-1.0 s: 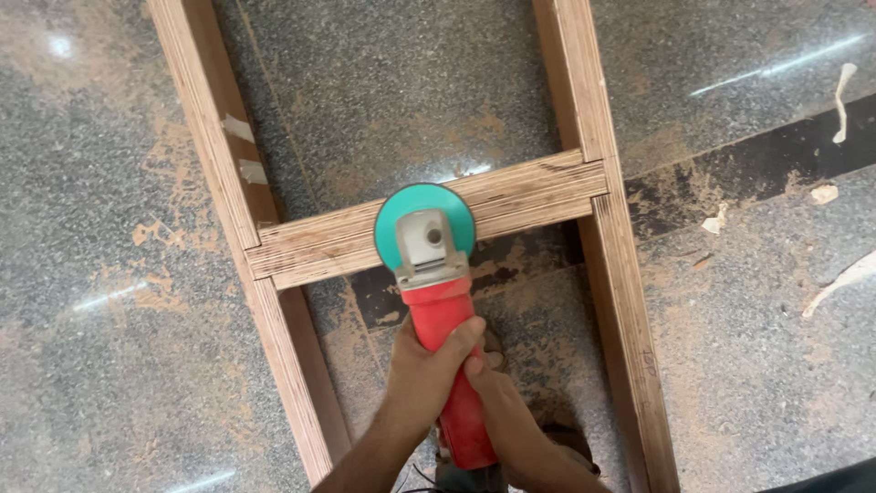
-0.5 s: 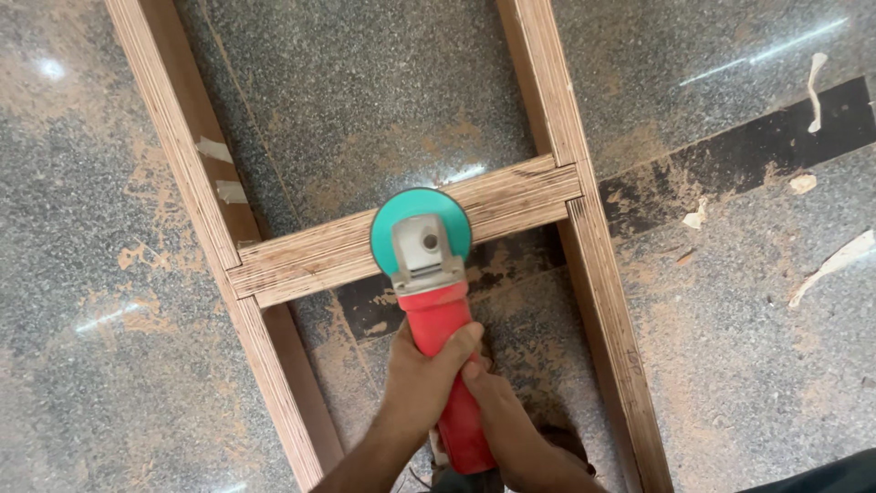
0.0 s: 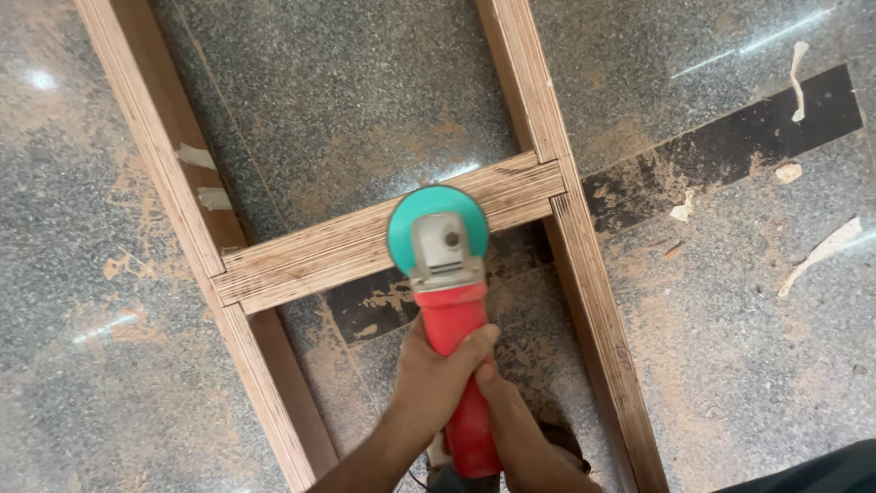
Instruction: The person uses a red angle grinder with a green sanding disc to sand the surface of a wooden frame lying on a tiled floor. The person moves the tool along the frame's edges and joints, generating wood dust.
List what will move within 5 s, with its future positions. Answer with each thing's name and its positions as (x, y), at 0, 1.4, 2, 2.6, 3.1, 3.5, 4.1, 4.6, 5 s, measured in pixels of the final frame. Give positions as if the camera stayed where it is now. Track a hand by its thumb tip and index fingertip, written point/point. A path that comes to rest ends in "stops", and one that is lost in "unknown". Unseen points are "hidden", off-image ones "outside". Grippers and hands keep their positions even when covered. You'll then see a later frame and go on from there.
red angle grinder with green sanding disc: (453, 314) (513, 306) (531, 283) (518, 272) (432, 305) (370, 335) (250, 358) (255, 380) (373, 346)
left hand: (490, 331)/(475, 326) (546, 331)/(527, 316) (568, 305)/(549, 287) (549, 291)/(532, 269) (454, 323)/(442, 310) (385, 346)/(381, 332) (266, 359)/(282, 351) (269, 379)/(285, 375) (382, 369)/(378, 343)
right hand: (486, 356)/(446, 372) (540, 355)/(498, 354) (555, 338)/(512, 319) (543, 324)/(497, 322) (474, 345)/(436, 367) (417, 366)/(389, 401) (289, 385)/(289, 426) (304, 409)/(307, 453) (416, 384)/(387, 406)

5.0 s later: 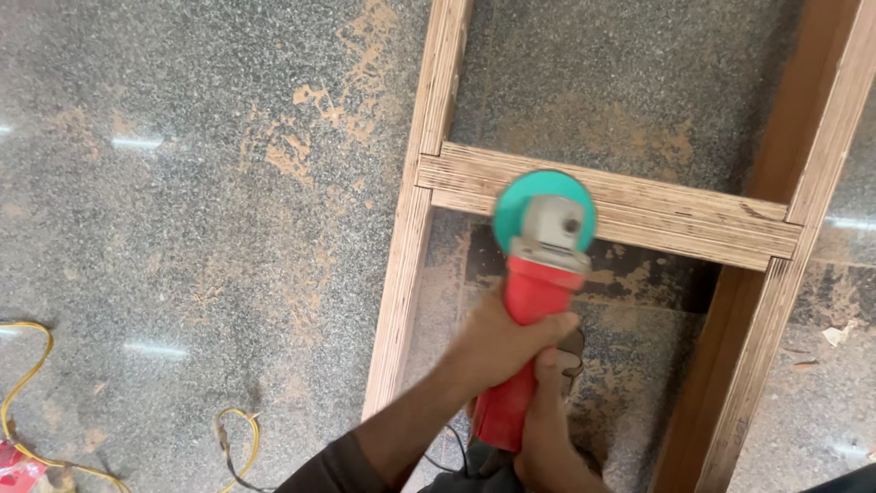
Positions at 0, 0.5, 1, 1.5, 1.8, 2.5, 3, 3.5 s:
red angle grinder with green sanding disc: (535, 297) (441, 263) (448, 247) (469, 263) (535, 285) (718, 321) (605, 252) (417, 255)
left hand: (570, 322)/(552, 298) (471, 268)/(466, 271) (474, 254)/(469, 260) (498, 269)/(490, 272) (574, 299)/(560, 294) (784, 353)/(745, 330) (639, 290)/(623, 280) (455, 287)/(450, 273)
right hand: (551, 352)/(496, 355) (469, 312)/(435, 345) (474, 296)/(436, 326) (493, 308)/(454, 339) (552, 342)/(505, 350) (709, 378)/(638, 347) (638, 318)/(669, 285) (599, 303)/(665, 235)

